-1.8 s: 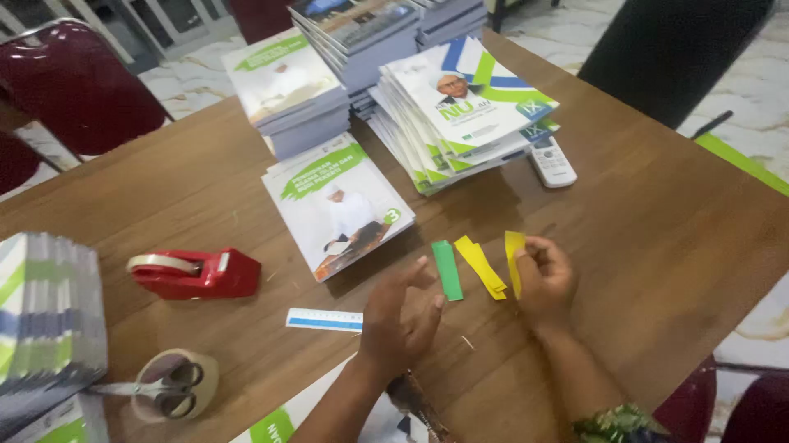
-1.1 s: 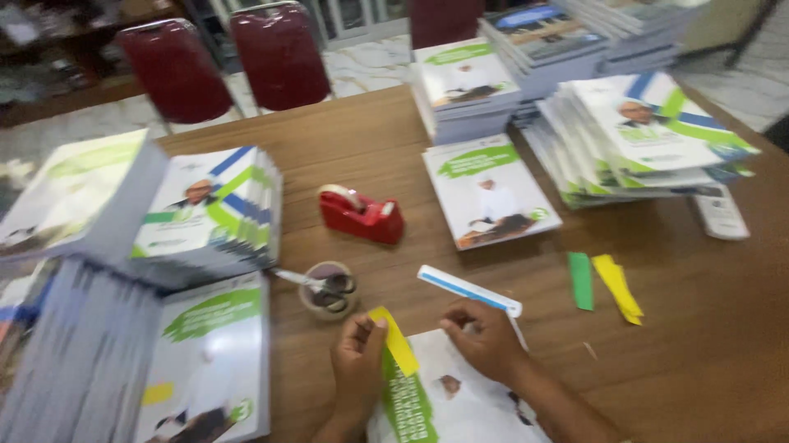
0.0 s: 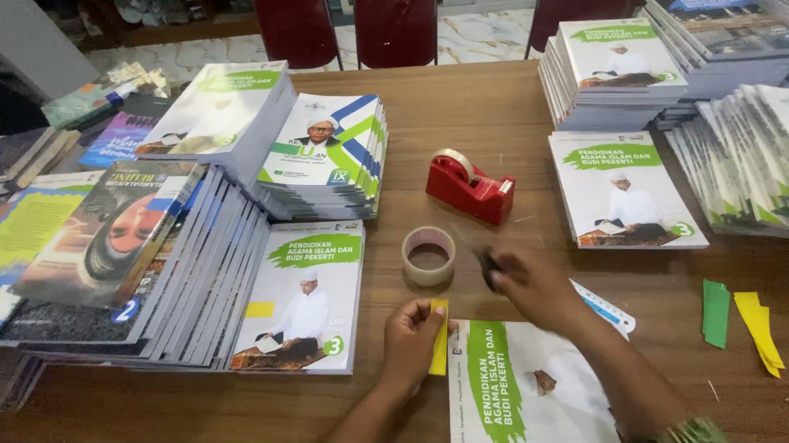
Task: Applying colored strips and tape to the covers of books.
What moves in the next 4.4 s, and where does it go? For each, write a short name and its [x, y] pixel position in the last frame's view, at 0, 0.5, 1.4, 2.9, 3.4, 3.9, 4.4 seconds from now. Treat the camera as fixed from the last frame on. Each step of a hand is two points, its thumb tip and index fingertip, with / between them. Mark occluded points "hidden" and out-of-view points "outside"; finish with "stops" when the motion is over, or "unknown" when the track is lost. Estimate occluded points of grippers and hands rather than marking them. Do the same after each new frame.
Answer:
yellow paper strip: [439, 337] [459, 366] [477, 368] [473, 383] [474, 389] [485, 366] [487, 354]
black-handled scissors: [481, 258] [530, 349] [521, 376] [523, 375] [524, 374] [562, 327] [556, 332]
left hand: [441, 307]/[444, 312] [471, 338]/[471, 340] [495, 364]/[492, 370] [491, 370]/[494, 371] [493, 369]/[493, 373] [480, 346]/[485, 338] [473, 338]/[461, 319]
right hand: [494, 278]/[491, 275] [536, 399]/[548, 353] [540, 432]/[559, 387] [538, 423]/[568, 387] [539, 418]/[569, 387] [547, 348]/[548, 334] [521, 367]/[530, 363]

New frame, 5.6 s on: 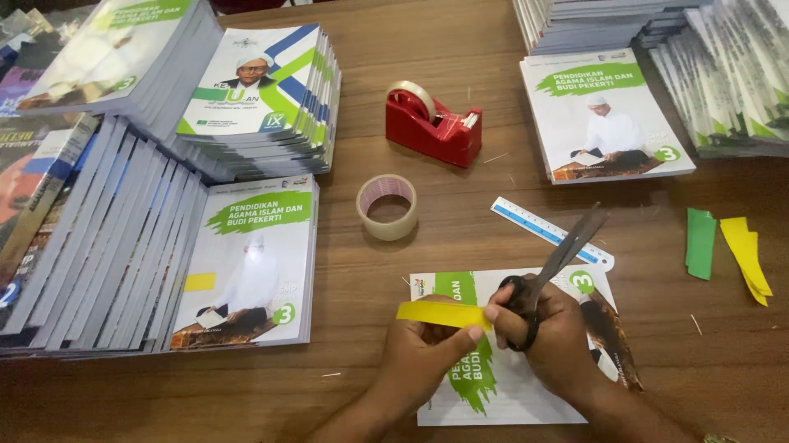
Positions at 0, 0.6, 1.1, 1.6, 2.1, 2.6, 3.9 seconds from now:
yellow paper strip: [444, 314] [420, 319] [400, 316] [401, 319] [400, 318] [397, 315] [436, 299]
black-handled scissors: [539, 283] [505, 287] [456, 336] [454, 338] [456, 336] [457, 334] [523, 314]
left hand: [478, 329]/[466, 319] [457, 313]/[448, 309] [432, 303]/[428, 304] [432, 303]/[427, 310] [434, 302]/[429, 307] [433, 300]/[429, 304] [461, 328]/[459, 337]
right hand: [487, 310]/[500, 309] [486, 327]/[476, 309] [452, 379]/[444, 371] [455, 375]/[439, 377] [456, 375]/[447, 379] [452, 373]/[455, 373] [467, 346]/[477, 339]

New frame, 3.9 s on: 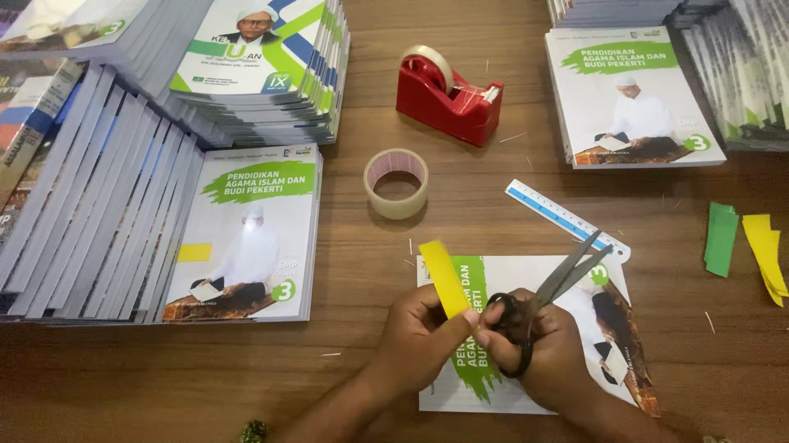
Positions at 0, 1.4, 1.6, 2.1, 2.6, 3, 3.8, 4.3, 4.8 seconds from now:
yellow paper strip: [448, 283] [415, 247] [414, 247] [419, 254] [422, 256] [420, 255] [413, 245] stops
black-handled scissors: [538, 303] [463, 338] [466, 334] [464, 331] stops
left hand: [474, 314]/[472, 324] [430, 296]/[427, 259] [432, 294]/[427, 255] [429, 293]/[425, 250] [429, 296]/[424, 252] [430, 296]/[426, 251] [427, 296]/[412, 240] [425, 293]/[410, 239] [423, 294]/[407, 237]
right hand: [477, 333]/[488, 325] [465, 380]/[448, 370] [471, 374]/[452, 366] [475, 368]/[458, 372] [476, 372]/[458, 376] [474, 373]/[458, 379] [471, 374]/[461, 377] [470, 374]/[460, 375] [465, 370]/[465, 375]

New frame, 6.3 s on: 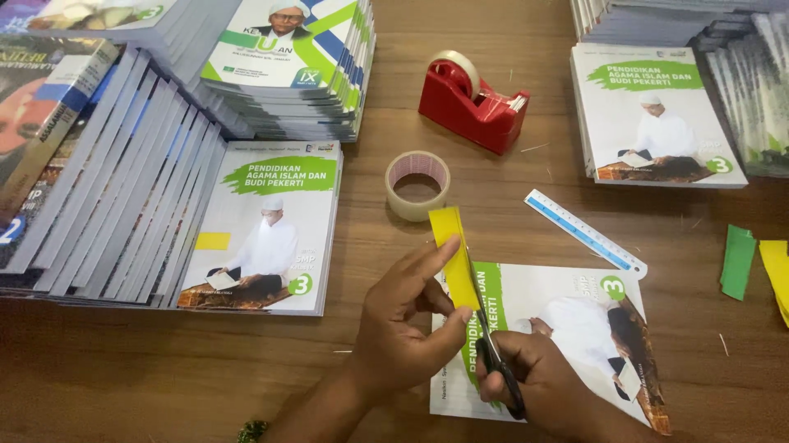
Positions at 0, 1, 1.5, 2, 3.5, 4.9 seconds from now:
yellow paper strip: [455, 258] [458, 267] [458, 266] [465, 275] [450, 308] [475, 329]
black-handled scissors: [486, 332] [486, 331] [487, 329] [489, 327] [480, 348] [490, 336]
left hand: [463, 310]/[455, 244] [467, 316]/[455, 242] [467, 319]/[456, 242] [475, 330]/[464, 247] [443, 279]/[423, 307] [470, 299]/[447, 321]
right hand: [475, 371]/[483, 380] [480, 371]/[483, 379] [475, 368]/[487, 381] [484, 372]/[484, 375] [468, 386]/[488, 383] [480, 382]/[473, 374]

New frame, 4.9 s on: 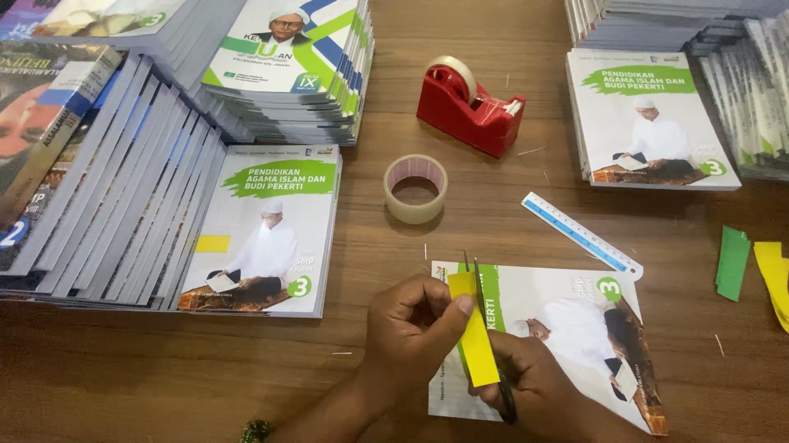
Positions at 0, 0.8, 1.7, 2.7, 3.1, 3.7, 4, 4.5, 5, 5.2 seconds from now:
yellow paper strip: [473, 330] [466, 330] [471, 333] [471, 330] [470, 330] [470, 330] [470, 324] [499, 358] [499, 363] [505, 378]
black-handled scissors: [488, 337] [484, 338] [487, 336] [487, 333] [487, 332] [486, 332] [526, 289] [590, 217] [584, 232] [584, 232]
left hand: [468, 300]/[446, 322] [456, 295]/[440, 315] [466, 300]/[440, 326] [466, 298]/[439, 327] [465, 300]/[441, 325] [466, 298]/[440, 325] [459, 289]/[442, 316] [494, 336]/[489, 338] [496, 385]/[509, 346] [509, 412]/[515, 359]
right hand: [478, 382]/[472, 376] [472, 382]/[484, 378] [480, 383]/[480, 378] [470, 376]/[487, 377] [474, 374]/[486, 377] [478, 379]/[486, 377] [511, 323]/[515, 310] [604, 259]/[619, 232] [598, 282]/[607, 265] [581, 359]/[577, 341]

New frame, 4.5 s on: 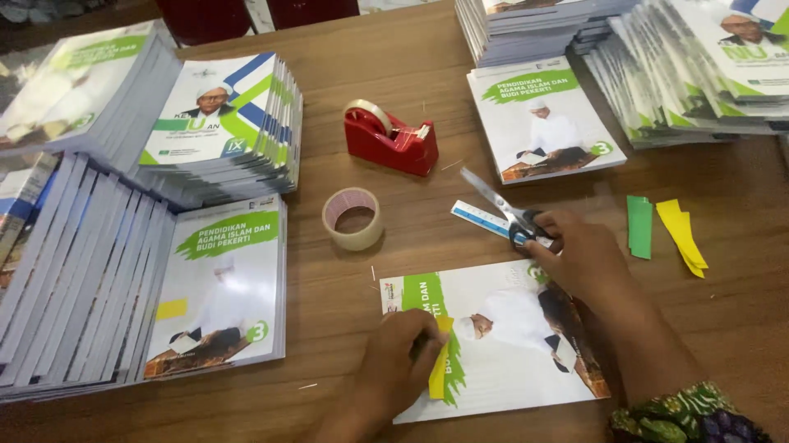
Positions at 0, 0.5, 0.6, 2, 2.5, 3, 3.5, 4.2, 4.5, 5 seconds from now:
yellow paper strip: [440, 358] [442, 362] [450, 376] [482, 418] [482, 418] [482, 418] [482, 418] [482, 418] [484, 424] [485, 400]
black-handled scissors: [512, 214] [504, 229] [504, 229] [504, 229] [504, 229] [484, 208] stops
blue and white ruler: [503, 226] [503, 226] [503, 226] [503, 226] [503, 226] [561, 276] [622, 410] outside [595, 384] [540, 391]
white and green textbook: [489, 337] [489, 337] [488, 343] [455, 329] [448, 326] stops
left hand: [438, 339]/[434, 342] [449, 384]/[452, 345] [465, 407]/[461, 356] outside/[590, 435] [603, 402]/[567, 377] [543, 272]/[517, 226] [586, 388]/[586, 350] [597, 434]/[585, 418] [477, 409]/[468, 381] [483, 416]/[480, 377]
right hand: [531, 249]/[540, 222] [519, 271]/[525, 254] [517, 343]/[513, 327] [515, 413]/[531, 354] [559, 285]/[556, 259] [585, 335]/[601, 329] outside outside [627, 414]/[613, 370] [573, 403]/[555, 371]

